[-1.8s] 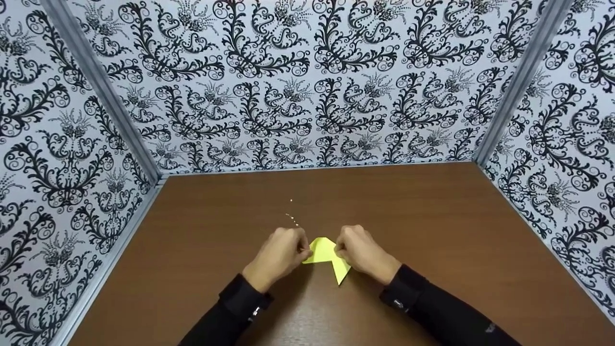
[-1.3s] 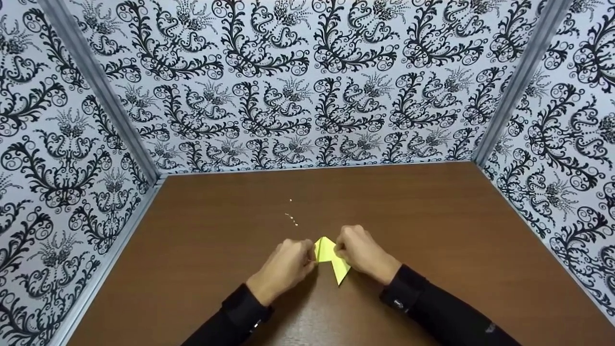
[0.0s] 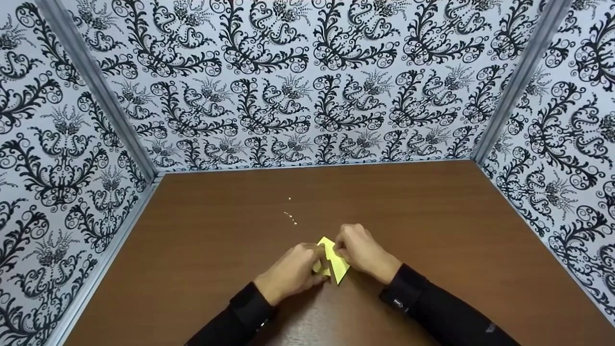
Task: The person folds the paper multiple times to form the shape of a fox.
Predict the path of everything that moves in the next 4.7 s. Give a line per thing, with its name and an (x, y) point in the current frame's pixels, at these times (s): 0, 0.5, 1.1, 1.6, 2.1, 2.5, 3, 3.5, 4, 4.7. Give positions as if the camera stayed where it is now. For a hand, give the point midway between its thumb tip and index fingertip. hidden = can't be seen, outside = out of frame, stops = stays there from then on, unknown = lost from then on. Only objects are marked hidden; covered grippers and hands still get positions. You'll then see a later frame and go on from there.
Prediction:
left hand: (328, 275) (326, 274) (326, 276) (329, 274) (329, 274) (327, 275) (318, 250) (320, 249) (319, 250) (311, 257)

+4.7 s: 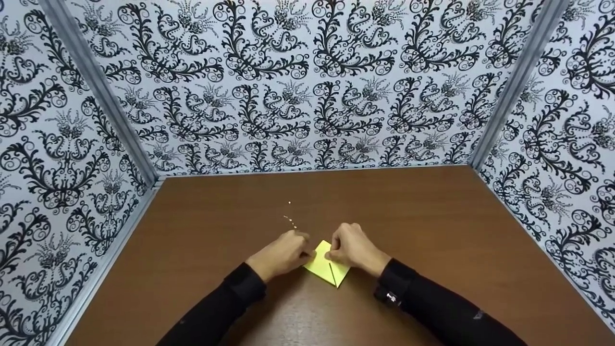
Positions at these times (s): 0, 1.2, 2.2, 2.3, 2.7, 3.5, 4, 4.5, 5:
left hand: (311, 260) (301, 277) (308, 267) (309, 264) (314, 254) (315, 262) stops
right hand: (332, 259) (331, 260) (332, 260) (332, 260) (332, 260) (333, 260) (332, 260) (331, 273) (332, 279)

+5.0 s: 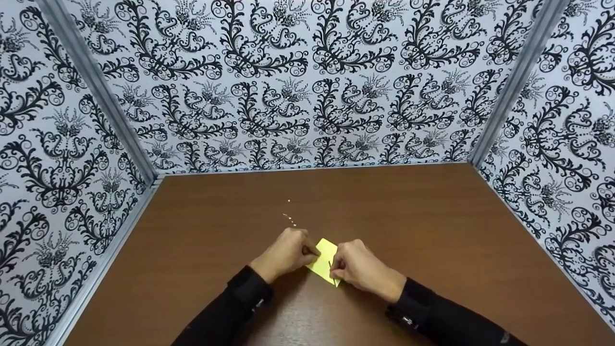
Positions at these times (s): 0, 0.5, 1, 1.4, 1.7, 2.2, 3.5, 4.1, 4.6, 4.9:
yellow origami paper: (324, 261) (322, 261) (323, 260) (323, 259) (322, 259) (320, 254) (308, 214) (323, 213) (327, 230) (327, 234)
left hand: (318, 258) (319, 244) (324, 243) (328, 243) (328, 242) (323, 236) (307, 202) (318, 217) (326, 243) (327, 253)
right hand: (331, 277) (331, 277) (331, 276) (331, 277) (331, 277) (331, 269) (348, 237) (357, 233) stops

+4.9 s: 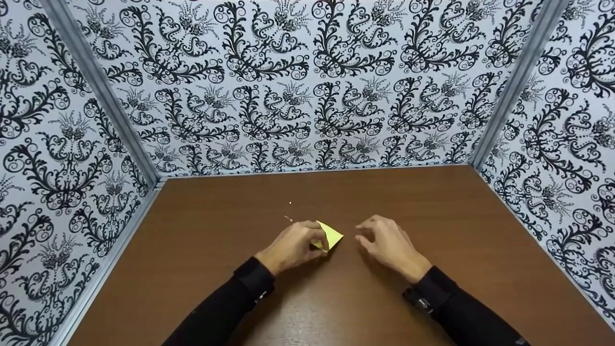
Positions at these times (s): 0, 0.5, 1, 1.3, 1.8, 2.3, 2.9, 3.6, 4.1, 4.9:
left hand: (328, 254) (326, 258) (316, 248) (311, 244) (305, 243) (306, 246) (322, 253) (323, 256) (308, 245) (304, 239)
right hand: (359, 236) (358, 237) (352, 237) (340, 238) (331, 243) (334, 248) stops

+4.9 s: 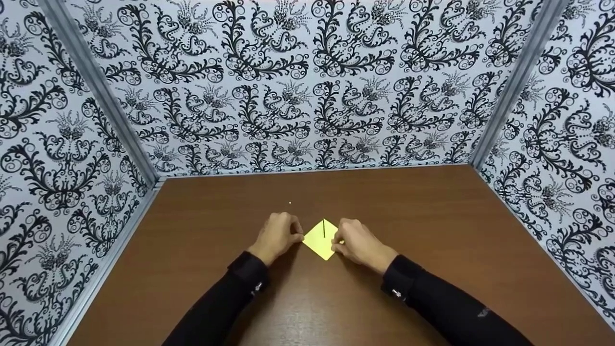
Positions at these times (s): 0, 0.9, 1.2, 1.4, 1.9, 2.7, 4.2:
left hand: (303, 239) (315, 251) stops
right hand: (334, 249) (336, 251) (336, 250) (335, 249) (331, 255) (331, 255) (351, 233)

